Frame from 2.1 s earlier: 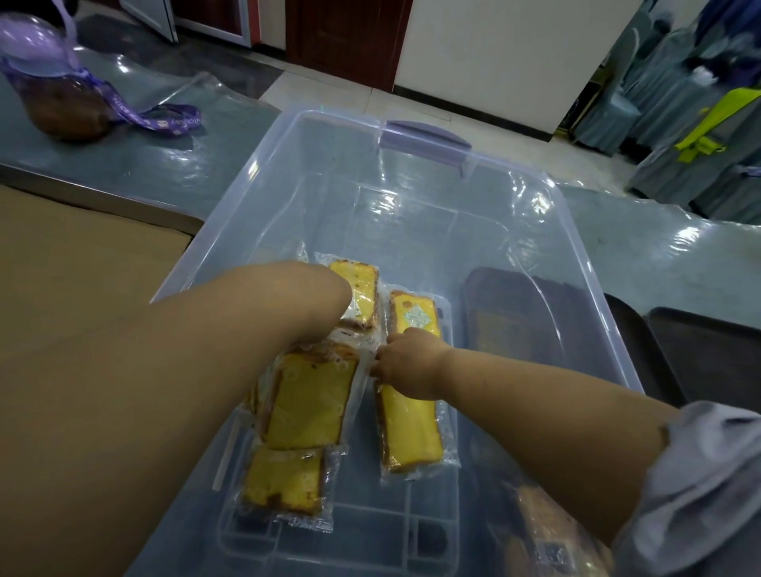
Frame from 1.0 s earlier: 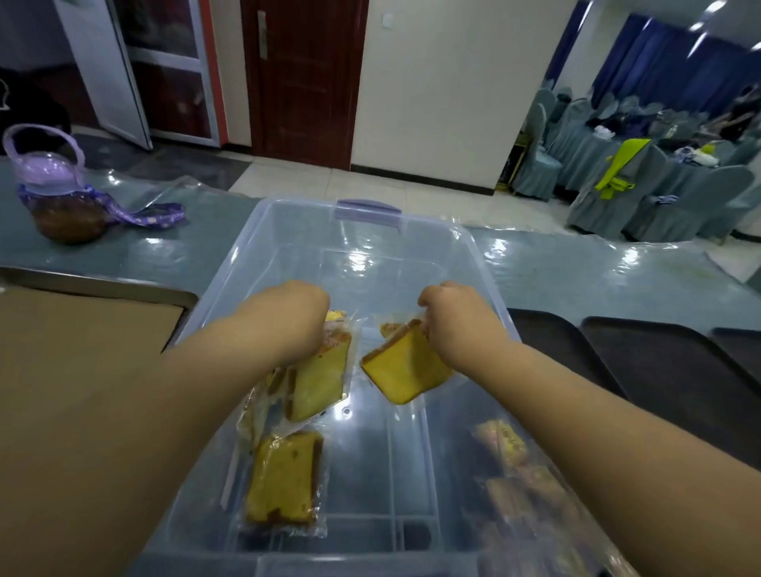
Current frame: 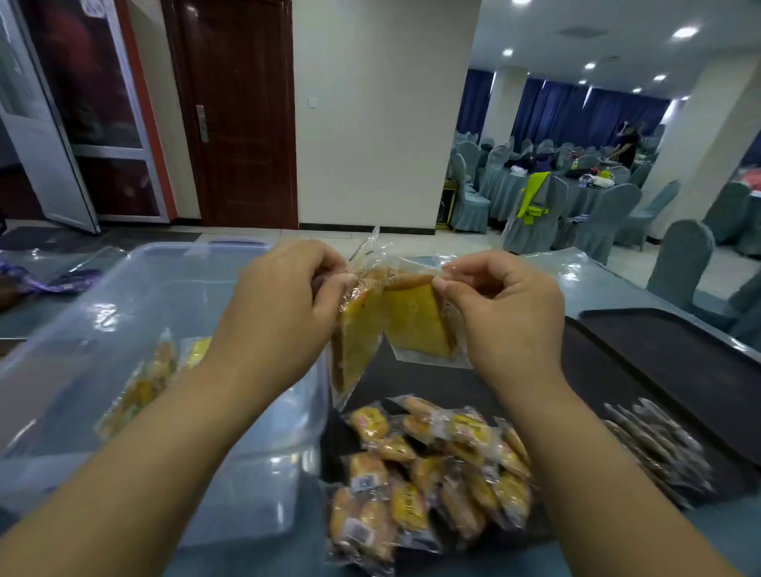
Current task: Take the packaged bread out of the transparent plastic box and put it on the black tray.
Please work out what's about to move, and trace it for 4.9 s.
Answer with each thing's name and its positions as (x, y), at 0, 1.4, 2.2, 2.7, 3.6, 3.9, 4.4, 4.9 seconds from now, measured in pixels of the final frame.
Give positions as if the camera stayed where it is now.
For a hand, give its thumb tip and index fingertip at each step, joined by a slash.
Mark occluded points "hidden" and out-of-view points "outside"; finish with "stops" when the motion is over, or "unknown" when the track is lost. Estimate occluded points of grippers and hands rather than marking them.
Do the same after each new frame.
wrapped yellow bread slices: (358, 333) outside outside (756, 437) outside outside hidden hidden
wrapped yellow bread slices with labels: (419, 316) (749, 403) outside (735, 427) (749, 427) (749, 427) hidden hidden
left hand: (350, 270)/(352, 272) (730, 340)/(727, 343) (727, 400)/(721, 405) (727, 421)/(697, 403) (722, 402)/(711, 390) (674, 439)/(653, 425) (555, 424)/(519, 405) (255, 362)/(234, 356)
right hand: (436, 275)/(441, 271) outside outside outside (740, 394)/(723, 387) (702, 419)/(683, 411) (562, 411)/(542, 400) (347, 335)/(334, 329)

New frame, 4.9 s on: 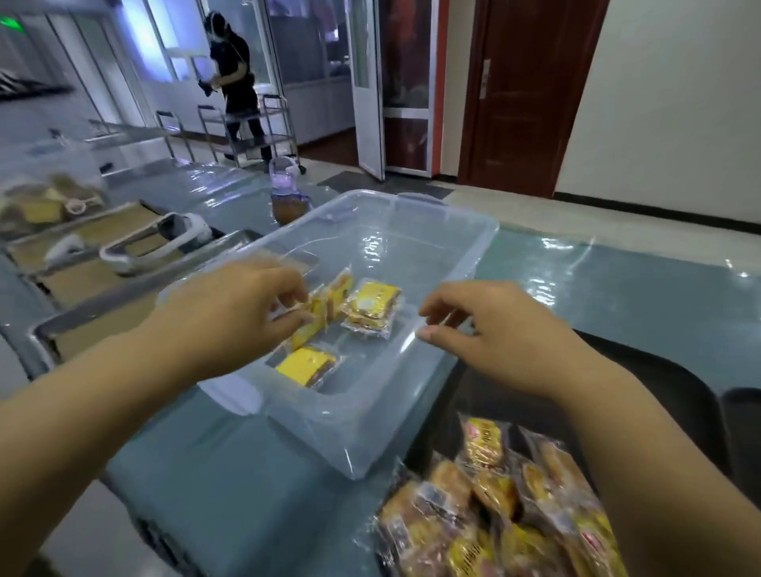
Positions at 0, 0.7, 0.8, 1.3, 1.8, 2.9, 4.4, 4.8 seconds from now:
wrapped yellow bread slice with browned spot: (304, 365) (304, 365) (304, 365) (297, 371) (327, 343) (376, 309) hidden hidden
wrapped yellow bread slice with label: (372, 299) (372, 299) (372, 299) (372, 299) (372, 299) (372, 299) (389, 290) (388, 289)
wrapped yellow bread slice: (310, 321) (310, 321) (310, 321) hidden hidden (334, 332) (319, 312) (318, 311)
wrapped yellow bread slice: (339, 292) (339, 292) (339, 292) (339, 292) (339, 292) (339, 292) (332, 310) (333, 308)
left hand: (314, 317)/(305, 303) (290, 306)/(298, 299) (294, 302)/(300, 297) (291, 319)/(301, 317) (294, 315)/(307, 316) (343, 308)/(356, 306) (322, 277)/(330, 284) (320, 272)/(329, 279)
right hand: (415, 329)/(412, 316) (320, 320)/(335, 307) (317, 326)/(331, 314) (330, 355)/(340, 359) (350, 326)/(366, 320) (397, 293)/(397, 285) (375, 309)/(372, 302) (371, 312)/(373, 308)

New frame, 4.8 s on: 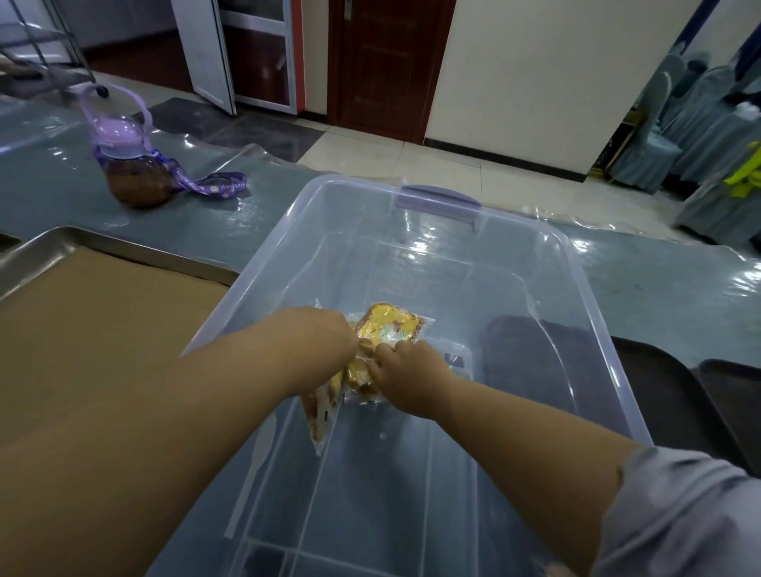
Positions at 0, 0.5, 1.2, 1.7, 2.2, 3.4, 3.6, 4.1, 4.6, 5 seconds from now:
wrapped yellow bread slice with browned spot: hidden (450, 366) outside hidden outside outside outside outside outside outside
wrapped yellow bread slice with label: (388, 327) (453, 337) outside outside outside outside outside outside outside outside
wrapped yellow bread slice: (317, 407) (358, 392) (653, 496) hidden outside outside outside outside outside outside
wrapped yellow bread slice: (333, 388) (378, 376) (538, 447) hidden outside outside outside outside outside outside
left hand: (315, 346)/(326, 350) (331, 329)/(370, 314) (599, 340)/(600, 279) unknown
right hand: (388, 377)/(382, 364) (473, 322)/(469, 322) outside unknown

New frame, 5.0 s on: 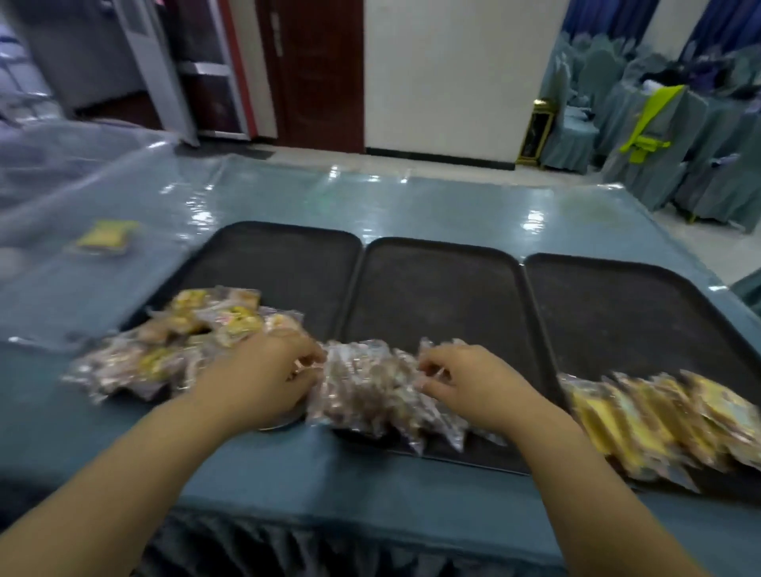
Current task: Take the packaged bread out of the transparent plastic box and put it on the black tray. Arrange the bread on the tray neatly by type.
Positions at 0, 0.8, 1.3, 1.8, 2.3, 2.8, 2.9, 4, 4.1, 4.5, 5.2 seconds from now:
wrapped yellow bread slice: (107, 234) (107, 234) (107, 234) (105, 228) (118, 236) (51, 168) (28, 143) (335, 296) (379, 303) (534, 304) (665, 326)
wrapped yellow bread slice: (83, 243) (83, 243) (83, 243) (84, 237) (98, 248) (9, 174) outside (297, 272) (346, 277) (475, 283) (595, 300)
left hand: (322, 370)/(328, 359) outside outside (93, 217)/(88, 220) (105, 241)/(103, 235) (34, 171)/(27, 152) (11, 145)/(5, 125) (317, 292)/(305, 276) (353, 279)/(350, 286) (463, 278)/(459, 287) (568, 298)/(567, 267)
right hand: (410, 379)/(412, 369) (87, 215)/(100, 209) outside/(19, 153) (78, 179)/(97, 176) (89, 189)/(96, 185) (50, 143)/(70, 148) (35, 127)/(56, 135) (340, 324)/(348, 348) (377, 331)/(383, 346) (562, 314)/(564, 307) (701, 297)/(705, 313)

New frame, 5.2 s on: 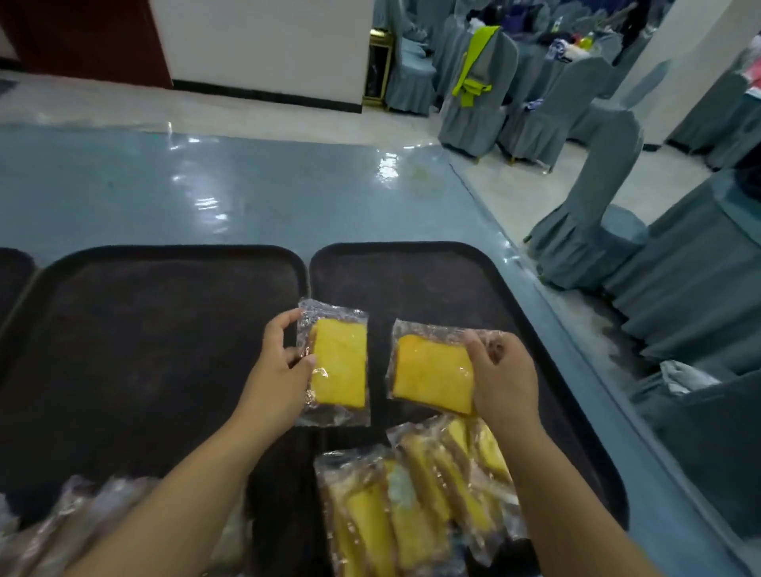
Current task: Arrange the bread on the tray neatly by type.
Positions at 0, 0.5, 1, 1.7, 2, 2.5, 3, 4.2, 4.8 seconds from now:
wrapped yellow bread slice with browned spot: (525, 468) (525, 468) (525, 468) (525, 468) (525, 468) (525, 468) (525, 468) (525, 468) (520, 444)
wrapped yellow bread slice with label: (493, 454) (493, 454) (493, 454) (493, 454) (493, 454) (493, 454) (493, 454) (535, 370) (555, 352)
wrapped yellow bread slice: (435, 372) (480, 343) (450, 326) (456, 311) (447, 286) (442, 267) stops
wrapped yellow bread slice: (338, 363) (394, 361) (383, 336) (389, 320) (377, 287) (369, 268) stops
left hand: (314, 352)/(307, 306) (404, 338)/(381, 297) (397, 314)/(400, 292) (450, 341)/(408, 325) (416, 314)/(396, 284) (403, 288)/(388, 263) (441, 334)/(436, 324) (468, 412)/(451, 384) (505, 411)/(491, 400)
right hand: (470, 328)/(475, 349) (507, 296)/(512, 311) (469, 283)/(482, 275) (447, 335)/(445, 309) (438, 310)/(436, 283) (432, 287)/(432, 264) (475, 320)/(470, 308) (542, 364)/(564, 356) (566, 346)/(584, 345)

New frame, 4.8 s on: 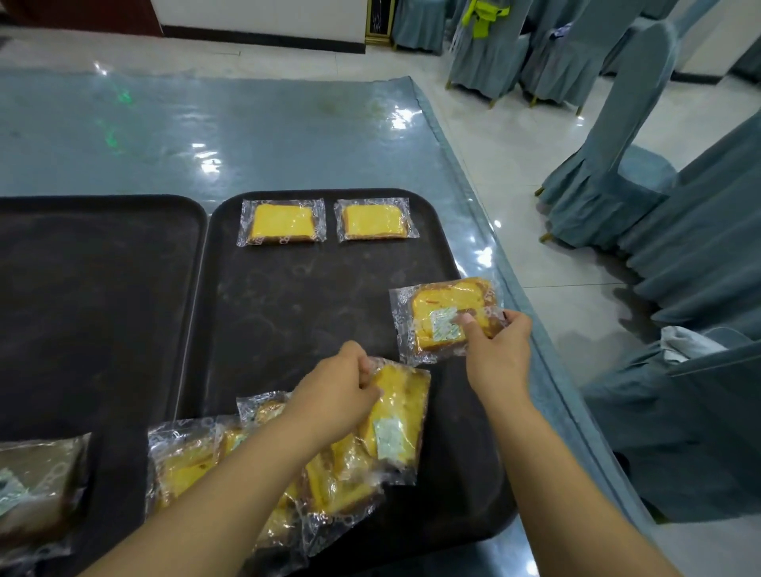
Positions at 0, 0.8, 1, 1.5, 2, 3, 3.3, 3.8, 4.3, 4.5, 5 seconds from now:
wrapped yellow bread slice with browned spot: (395, 419) (275, 289) (276, 295) (275, 281) (279, 260) (281, 267) stops
wrapped yellow bread slice with label: (449, 315) (387, 261) (392, 299) (380, 289) (381, 259) stops
wrapped yellow bread slice: (351, 452) (351, 452) (351, 452) (351, 452) (351, 452) (355, 424) (384, 412) (403, 358) (393, 353) (394, 339) (394, 339)
wrapped yellow bread slice: (333, 485) (333, 485) (333, 485) (333, 485) (333, 485) (333, 485) (333, 485) (340, 443) (304, 370) (286, 338) (288, 337)
left hand: (384, 381)/(368, 369) (274, 319)/(282, 313) (306, 330)/(298, 319) (303, 312)/(312, 289) (314, 292)/(313, 264) (324, 415)/(328, 367) (334, 408)/(336, 355) (326, 421)/(314, 392) (275, 352)/(286, 337) (257, 332)/(253, 310) (296, 347)/(291, 322)
right hand: (468, 308)/(494, 307) (409, 272)/(399, 263) (366, 339)/(356, 315) (351, 320)/(355, 283) (356, 286)/(361, 253) (351, 436)/(369, 381) (387, 412)/(403, 393) (417, 368)/(452, 344) (384, 381)/(393, 342) (380, 356)/(399, 326) (372, 360)/(388, 319)

